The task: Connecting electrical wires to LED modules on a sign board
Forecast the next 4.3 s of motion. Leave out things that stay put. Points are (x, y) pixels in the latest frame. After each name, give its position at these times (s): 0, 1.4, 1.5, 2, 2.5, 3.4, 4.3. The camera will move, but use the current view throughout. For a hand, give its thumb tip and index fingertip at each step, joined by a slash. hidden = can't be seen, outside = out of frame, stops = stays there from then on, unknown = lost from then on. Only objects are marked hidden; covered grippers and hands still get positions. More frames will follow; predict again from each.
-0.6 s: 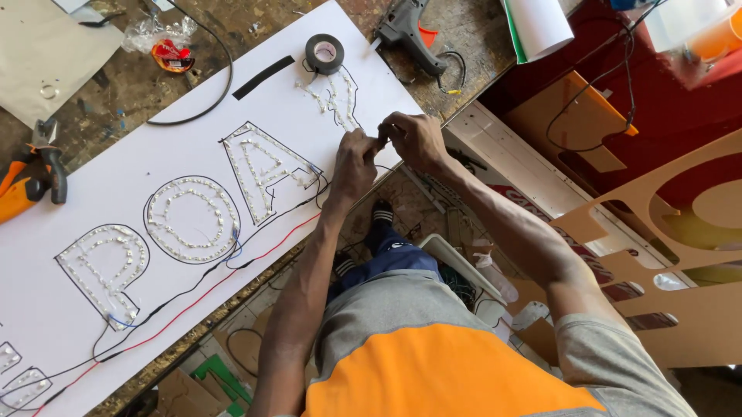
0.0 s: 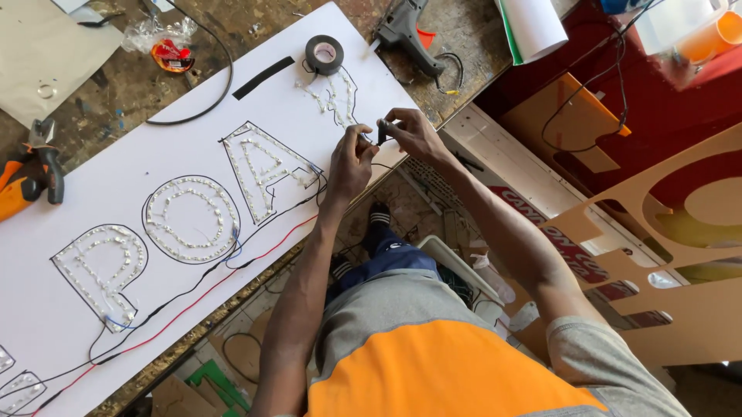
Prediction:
strip of black electrical tape: (381, 131) (379, 136) (378, 135) (381, 123) (371, 131) (374, 129) (387, 145)
left hand: (377, 145)/(371, 132) (378, 146)/(385, 136) (378, 147)/(385, 136) (382, 149)/(380, 153) (384, 149)/(383, 145) stops
right hand: (376, 126)/(376, 128) (378, 145)/(381, 129) (377, 142)/(379, 130) (379, 92)/(377, 94) (378, 141)/(385, 148) (386, 153)/(389, 146) (382, 137)/(381, 136)

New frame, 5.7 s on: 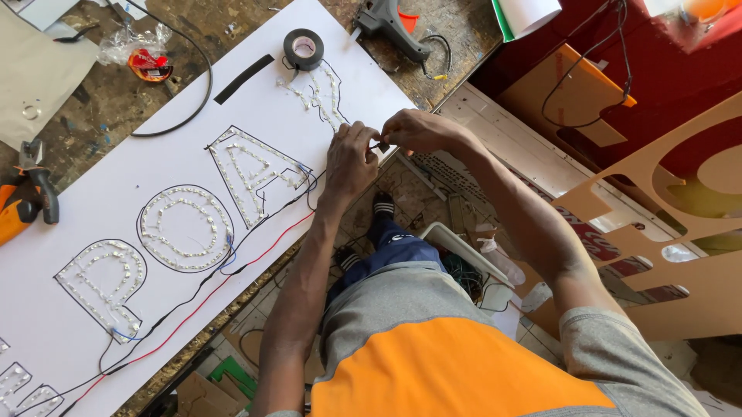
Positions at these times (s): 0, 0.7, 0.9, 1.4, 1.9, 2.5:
strip of black electrical tape: (381, 145) (370, 137) (370, 137) (362, 131) (370, 143) (384, 142)
left hand: (369, 154)/(379, 141) (364, 132)/(369, 134) (364, 134)/(369, 139) (359, 120)/(363, 144) (366, 156)/(365, 140) (375, 148)/(385, 138)
right hand: (385, 138)/(381, 149) (381, 141)/(369, 146) (386, 145)/(378, 147) (370, 136)/(366, 126) (376, 140)/(373, 143) (384, 139)/(384, 158)

